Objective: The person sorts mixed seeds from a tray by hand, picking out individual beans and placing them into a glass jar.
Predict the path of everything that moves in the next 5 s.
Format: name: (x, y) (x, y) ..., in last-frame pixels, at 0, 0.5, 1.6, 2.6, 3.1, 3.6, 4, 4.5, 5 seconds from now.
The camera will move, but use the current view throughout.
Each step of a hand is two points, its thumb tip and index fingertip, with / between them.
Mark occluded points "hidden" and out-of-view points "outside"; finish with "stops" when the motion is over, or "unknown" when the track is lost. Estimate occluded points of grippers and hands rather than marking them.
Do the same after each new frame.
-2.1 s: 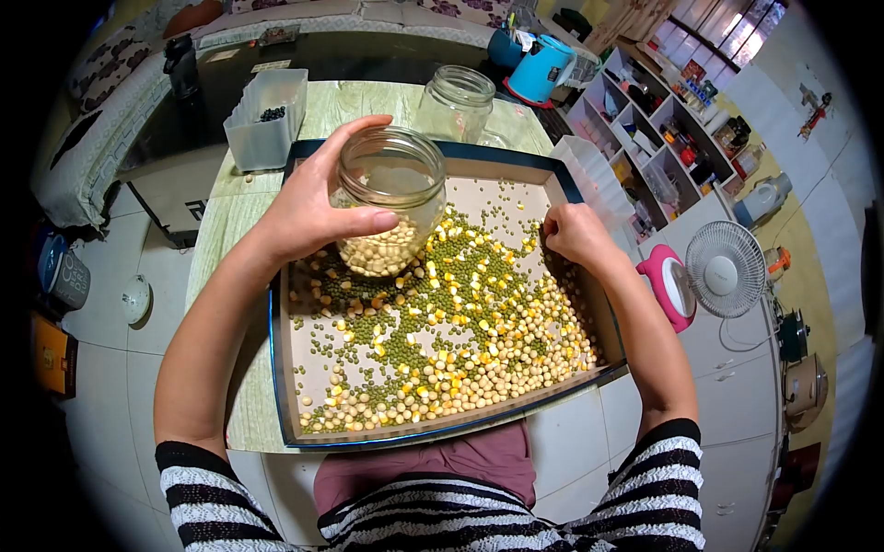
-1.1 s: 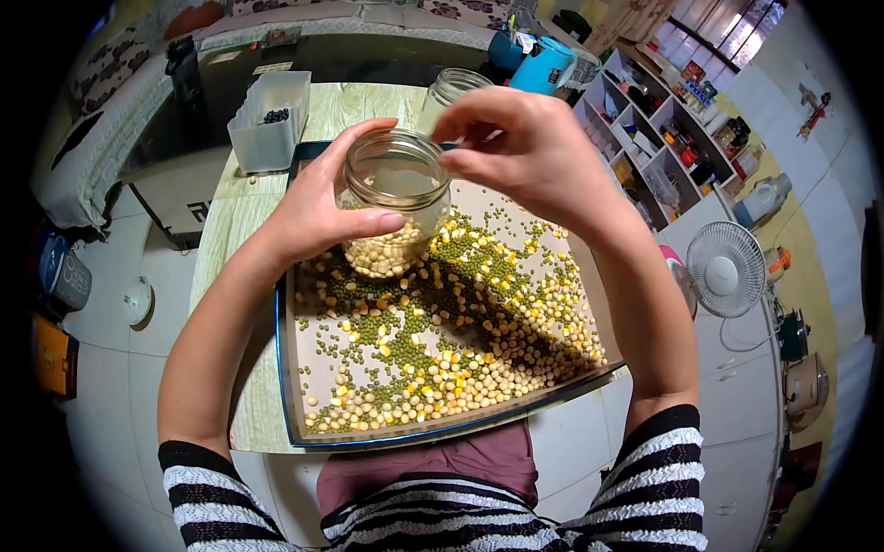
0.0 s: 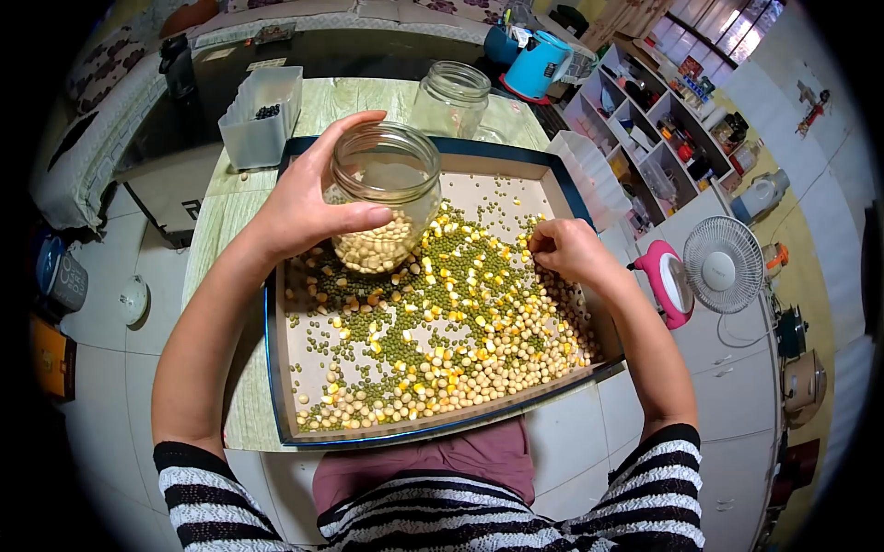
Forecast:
right hand: (539, 256)/(538, 246) (529, 163)/(529, 159) (546, 267)/(544, 257) (546, 252)/(546, 247) (416, 136)/(413, 125) (557, 281)/(553, 266) (546, 278)/(546, 267) (550, 272)/(548, 268) (513, 166)/(503, 163)

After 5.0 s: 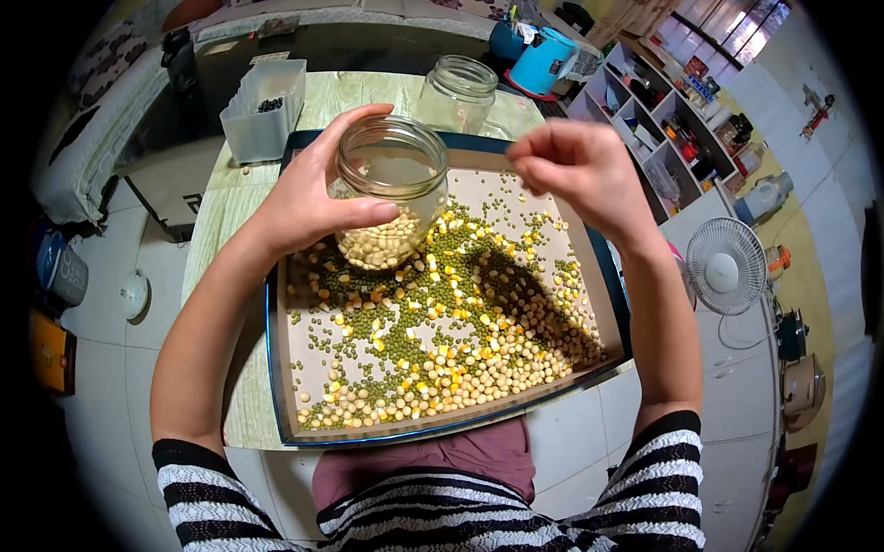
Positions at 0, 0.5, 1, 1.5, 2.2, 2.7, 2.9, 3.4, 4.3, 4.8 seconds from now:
right hand: (522, 163)/(511, 160) (452, 159)/(447, 135) (545, 275)/(543, 262) (542, 274)/(541, 270) (536, 251)/(538, 246) (421, 138)/(421, 127) (482, 178)/(487, 168) (536, 297)/(532, 284) (532, 292)/(531, 283) (530, 184)/(531, 177)

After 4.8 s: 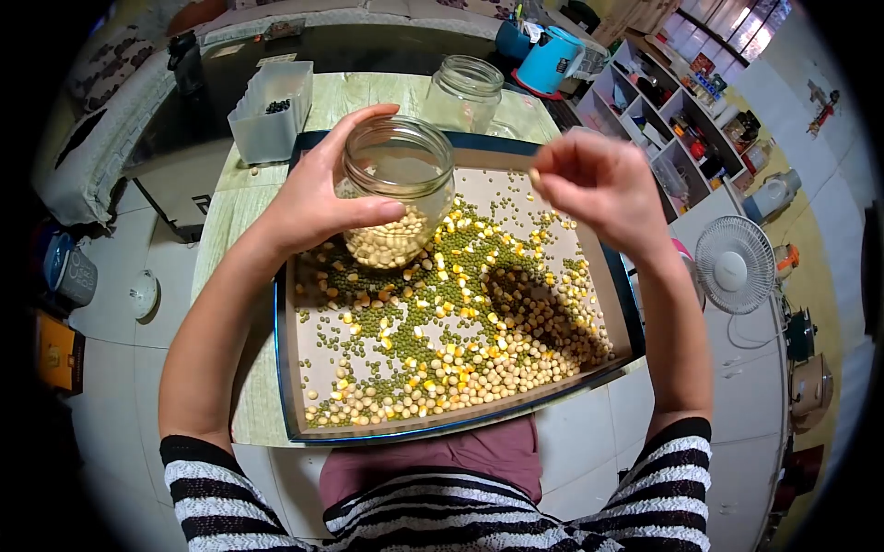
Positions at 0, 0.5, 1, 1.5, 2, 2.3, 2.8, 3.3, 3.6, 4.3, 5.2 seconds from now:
right hand: (536, 182)/(538, 175) (489, 183)/(492, 169) (538, 303)/(537, 291) (532, 301)/(534, 292) (451, 130)/(451, 122) (442, 149)/(445, 134) (591, 266)/(588, 266) (592, 277)/(580, 267) (588, 270)/(583, 263) (551, 294)/(550, 283) (540, 302)/(535, 290)

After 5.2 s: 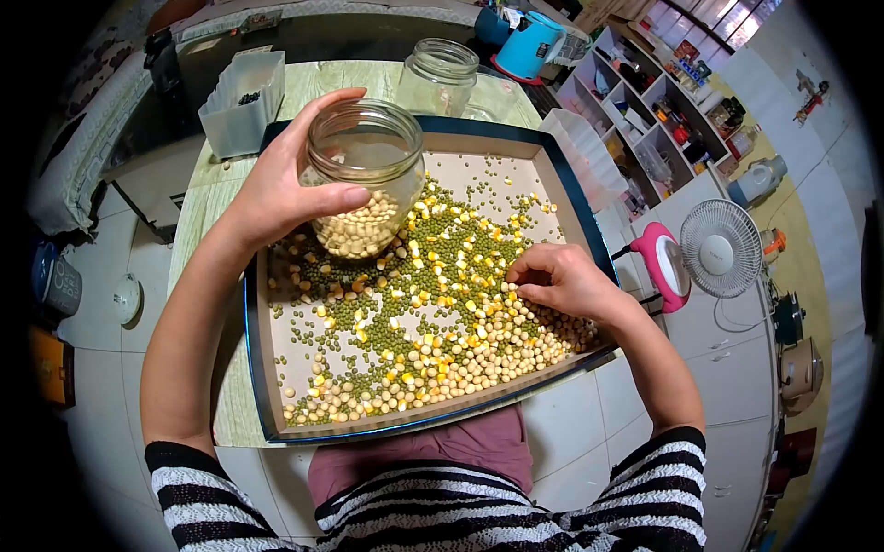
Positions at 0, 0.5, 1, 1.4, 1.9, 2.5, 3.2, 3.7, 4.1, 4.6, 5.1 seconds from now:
right hand: (520, 289)/(515, 276) (525, 294)/(518, 284) (514, 165)/(510, 150) (430, 135)/(410, 117) (513, 298)/(507, 281) (521, 267)/(514, 260) (372, 135)/(367, 119) (573, 272)/(570, 263) (576, 278)/(571, 270) (569, 279)/(569, 270) (564, 296)/(561, 287)

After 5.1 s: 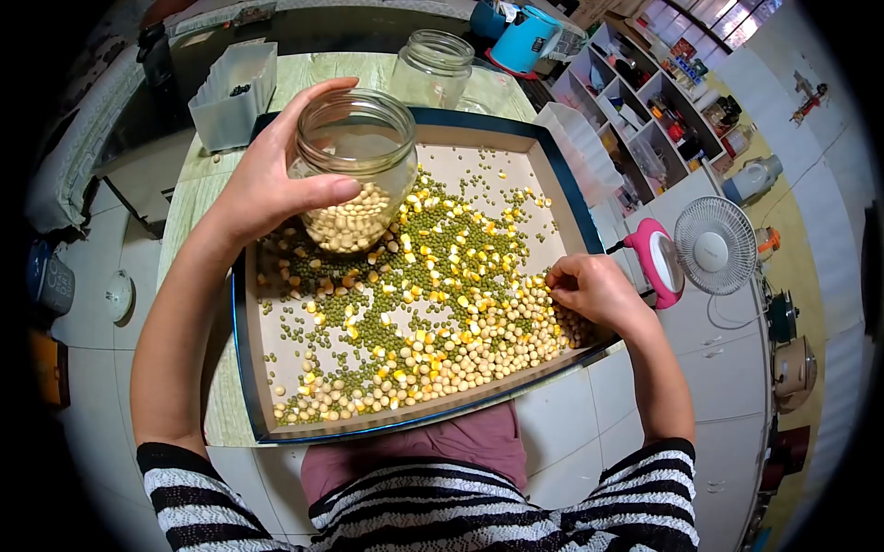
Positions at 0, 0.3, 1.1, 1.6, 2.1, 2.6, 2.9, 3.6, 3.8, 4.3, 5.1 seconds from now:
right hand: (558, 291)/(555, 282) (555, 262)/(549, 257) (469, 180)/(475, 167) (540, 299)/(533, 282) (530, 289)/(529, 280) (413, 105)/(417, 98) (458, 163)/(460, 152) (517, 305)/(512, 284) (516, 305)/(516, 289) (522, 296)/(514, 286) (508, 165)/(495, 150)

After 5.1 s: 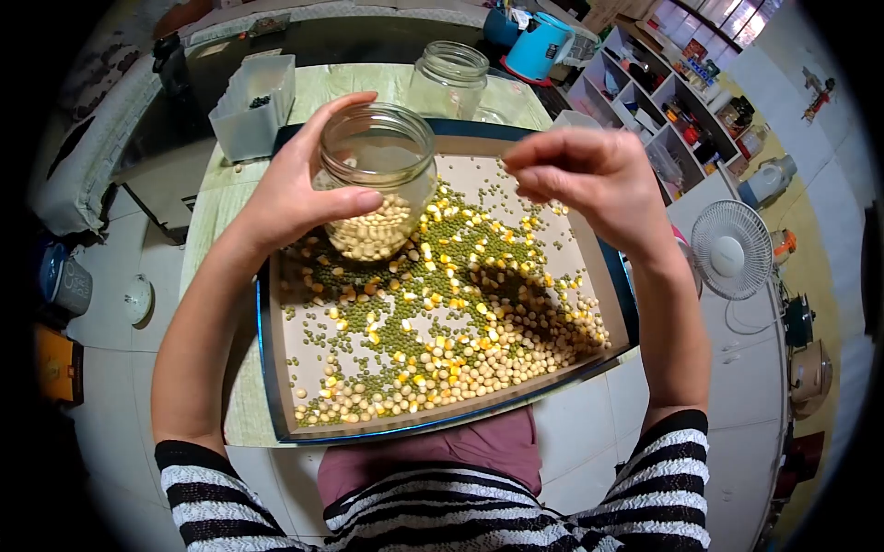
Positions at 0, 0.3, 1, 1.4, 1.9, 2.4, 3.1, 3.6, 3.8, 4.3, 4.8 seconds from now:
right hand: (523, 176)/(511, 161) (402, 135)/(396, 121) (568, 299)/(561, 282) (561, 299)/(557, 285) (554, 295)/(556, 288) (539, 298)/(541, 289) (386, 135)/(389, 117) (510, 290)/(503, 276) (506, 307)/(496, 290) (505, 295)/(502, 284) (529, 314)/(522, 300)

